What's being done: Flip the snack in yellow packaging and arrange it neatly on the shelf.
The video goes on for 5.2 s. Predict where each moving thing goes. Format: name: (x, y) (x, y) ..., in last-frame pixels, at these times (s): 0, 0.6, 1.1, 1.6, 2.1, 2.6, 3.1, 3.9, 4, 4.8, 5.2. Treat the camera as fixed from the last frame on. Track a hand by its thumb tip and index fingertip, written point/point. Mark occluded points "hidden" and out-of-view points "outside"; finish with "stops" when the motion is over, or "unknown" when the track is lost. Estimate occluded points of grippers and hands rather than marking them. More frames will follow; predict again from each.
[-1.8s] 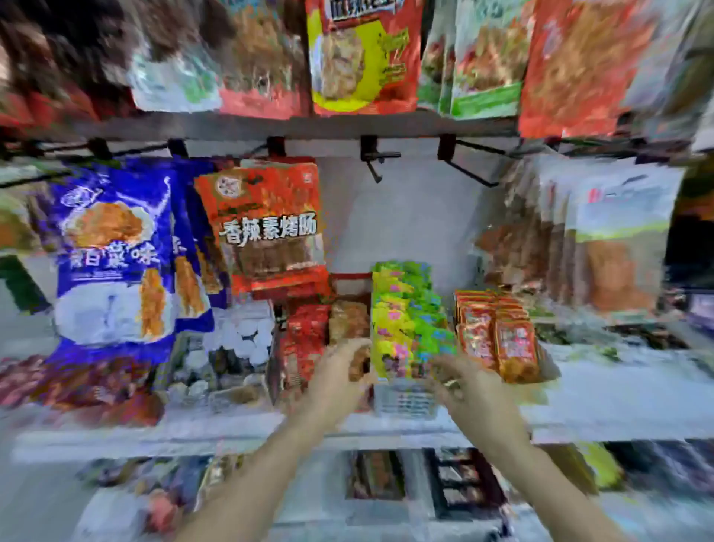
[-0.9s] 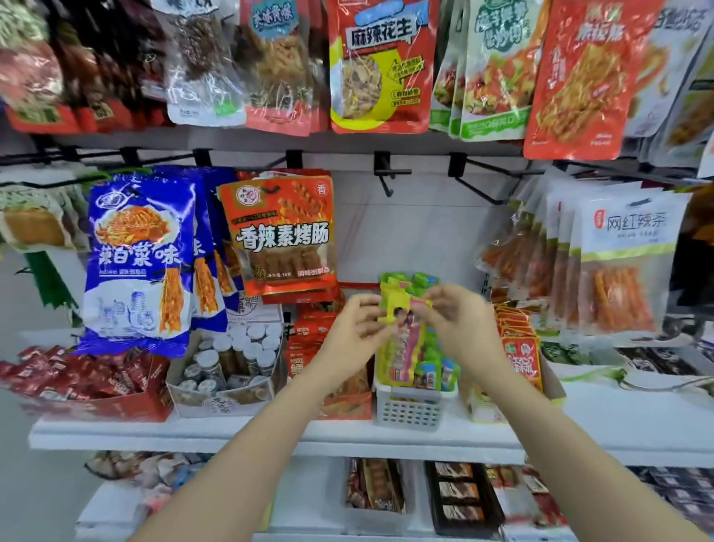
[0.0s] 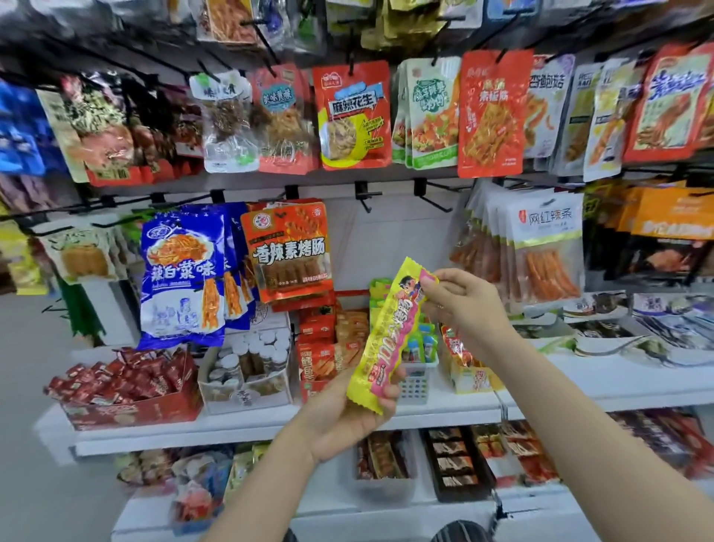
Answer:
yellow and pink sausage snack packet: (390, 335) (413, 323) (399, 323) (391, 327) (414, 313) (390, 319) (384, 326) (380, 345) stops
yellow and pink sausage snack packet: hidden hidden hidden hidden hidden hidden hidden (380, 321) (379, 315) (406, 302) (395, 311)
left hand: (388, 369)/(404, 361) (409, 358)/(419, 348) (394, 334)/(416, 344) (384, 351)/(377, 336) (379, 351)/(379, 336) (379, 337)/(381, 339) (379, 333)/(378, 334) (370, 313)/(370, 314) (367, 299)/(368, 302) (379, 343)/(377, 348) (377, 324)/(404, 337)
right hand: (419, 281)/(422, 281) (422, 275)/(415, 280) (416, 277)/(402, 279) (408, 295)/(415, 289) (431, 300)/(433, 291) (409, 300)/(411, 296) (397, 318)/(394, 311) (377, 344)/(378, 339) (387, 331)/(395, 325) (423, 258)/(424, 256) (409, 265)/(401, 264)

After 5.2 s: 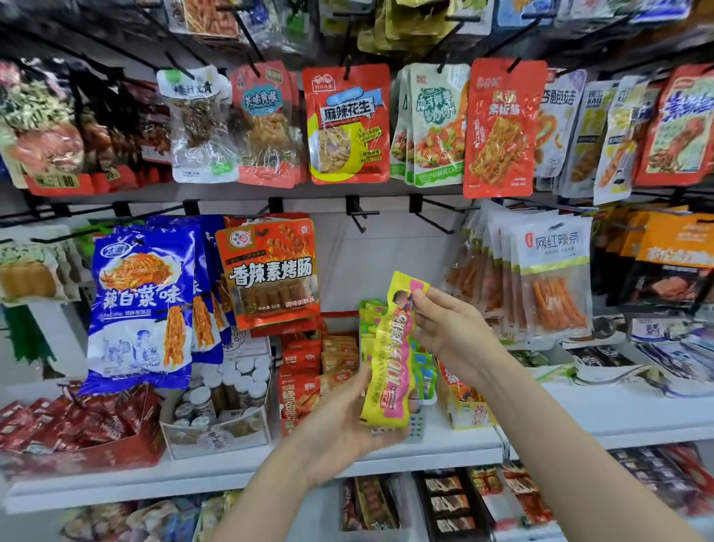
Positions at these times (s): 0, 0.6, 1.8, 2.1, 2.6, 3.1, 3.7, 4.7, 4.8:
yellow and pink sausage snack packet: (394, 350) (399, 348) (388, 359) (407, 322) (405, 327) (387, 363) (376, 370) hidden hidden
left hand: (374, 367)/(404, 381) (389, 393)/(384, 364) (359, 386)/(359, 385) (348, 374)/(350, 364) (367, 377)/(368, 377) (362, 385)/(368, 384) (365, 382)/(366, 382) (372, 374)/(369, 367) (370, 356)/(367, 346)
right hand: (411, 296)/(401, 294) (414, 298)/(405, 301) (411, 326)/(415, 319) (427, 299)/(432, 287) (430, 309)/(430, 302) (394, 343)/(396, 334) (376, 371)/(374, 369) (417, 271)/(419, 270) (423, 262)/(425, 260)

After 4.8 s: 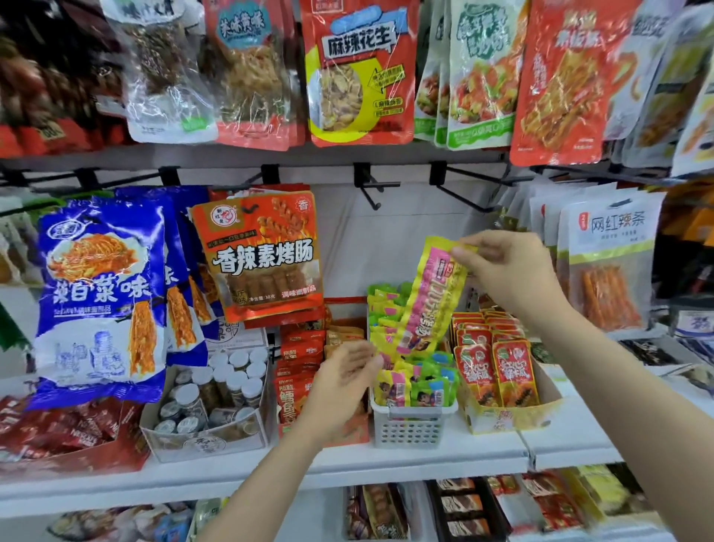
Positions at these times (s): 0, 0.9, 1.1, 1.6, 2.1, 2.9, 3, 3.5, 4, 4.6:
yellow and pink sausage snack packet: (432, 298) (427, 324) (417, 329) (419, 324) (410, 331) (435, 312) (427, 316) (407, 354) (390, 374) hidden
left hand: (382, 361)/(378, 347) (405, 371)/(415, 353) (398, 370)/(389, 349) (355, 349)/(377, 342) (398, 381)/(381, 344) (379, 385)/(382, 387) (377, 381)/(378, 385) (383, 393)/(383, 395) (383, 395)/(384, 387) (385, 394)/(386, 389)
right hand: (452, 249)/(453, 246) (461, 247)/(443, 242) (460, 252)/(437, 259) (451, 267)/(442, 253) (466, 242)/(439, 250) (461, 291)/(458, 275) (455, 294)/(453, 282) (416, 331)/(417, 315) (388, 379)/(388, 370) (394, 360)/(394, 355)

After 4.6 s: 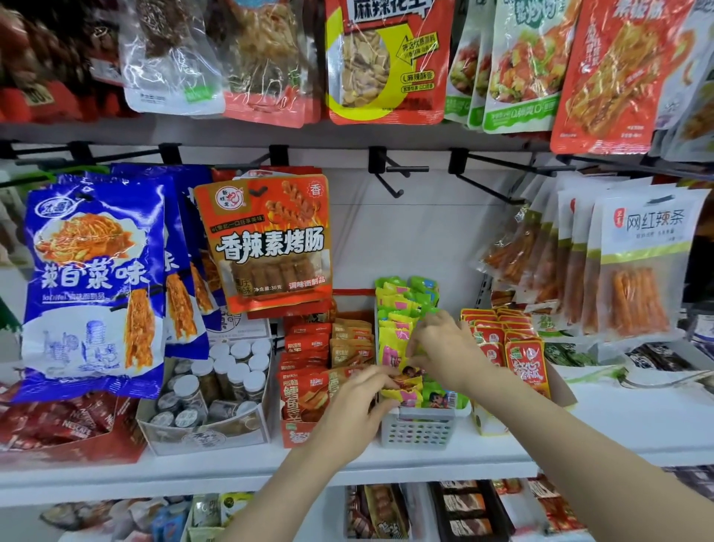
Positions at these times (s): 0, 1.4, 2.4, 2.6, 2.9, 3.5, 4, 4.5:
yellow and pink sausage snack packet: (395, 355) (444, 320) (427, 318) (415, 321) (410, 331) (432, 313) (447, 305) (437, 327)
left hand: (395, 394)/(397, 388) (397, 357)/(418, 358) (385, 345)/(415, 339) (403, 372)/(403, 335) (410, 399)/(380, 324) (407, 353)/(399, 322) (390, 348)/(384, 333) (399, 389)/(402, 378)
right hand: (405, 358)/(405, 352) (486, 249)/(480, 244) (479, 232)/(458, 250) (461, 249)/(441, 236) (450, 274)/(439, 253) (487, 233)/(450, 272) (472, 280)/(468, 283) (456, 304)/(459, 311)

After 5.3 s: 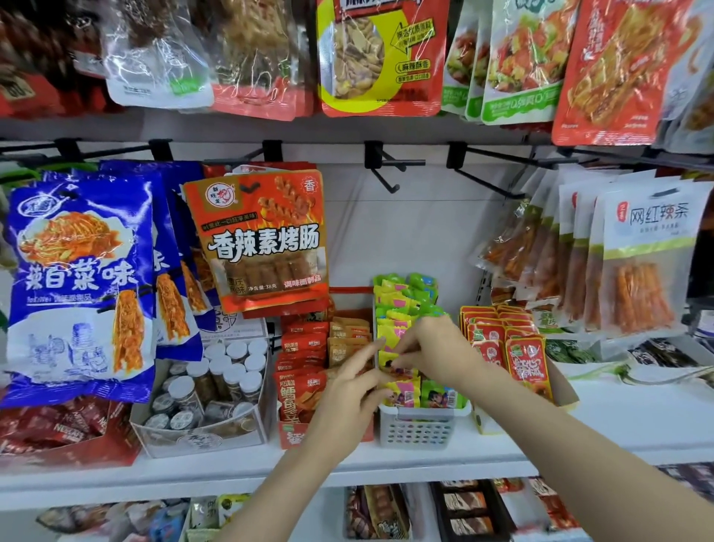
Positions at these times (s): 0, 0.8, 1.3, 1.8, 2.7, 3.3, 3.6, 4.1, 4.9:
yellow and pink sausage snack packet: hidden (394, 355) (409, 294) (417, 314) (413, 321) (419, 304) (408, 330) (446, 288) (432, 312)
left hand: (391, 383)/(394, 387) (388, 378)/(388, 372) (390, 379)/(392, 376) (380, 349)/(385, 355) (402, 378)/(389, 340) (397, 357)/(420, 357) (393, 369)/(381, 344) (382, 376)/(381, 344) (403, 399)/(399, 396)
right hand: (393, 361)/(392, 352) (394, 357)/(402, 343) (438, 269)/(448, 272) (459, 251)/(464, 249) (438, 259)/(431, 258) (445, 248)/(426, 249) (444, 252)/(433, 252) (468, 263)/(465, 256) (452, 279)/(449, 272)

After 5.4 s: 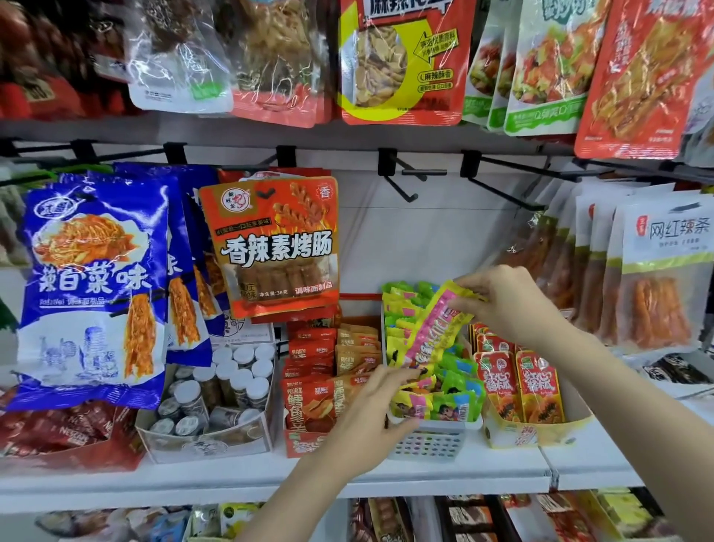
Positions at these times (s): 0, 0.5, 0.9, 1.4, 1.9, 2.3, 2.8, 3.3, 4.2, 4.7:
yellow and pink sausage snack packet: (433, 332) (409, 365) (406, 370) (405, 381) hidden hidden hidden hidden hidden hidden
yellow and pink sausage snack packet: hidden hidden hidden hidden (405, 354) (432, 336) (493, 300) (467, 291) (441, 305) (446, 308)
left hand: (422, 413)/(428, 373) (413, 403)/(411, 383) (408, 396)/(406, 387) (419, 402)/(395, 353) (425, 396)/(416, 376) (423, 395)/(414, 373) (412, 365)/(396, 336) (422, 344)/(418, 352) (419, 358)/(419, 323) (437, 388)/(408, 310)
right hand: (446, 303)/(450, 293) (413, 363)/(409, 341) (415, 369)/(414, 365) (411, 373)/(402, 370) (406, 359)/(411, 345) (447, 306)/(458, 303) (515, 249)/(517, 248) (504, 211)/(506, 213) (497, 224)/(463, 231) (475, 261)/(467, 248)

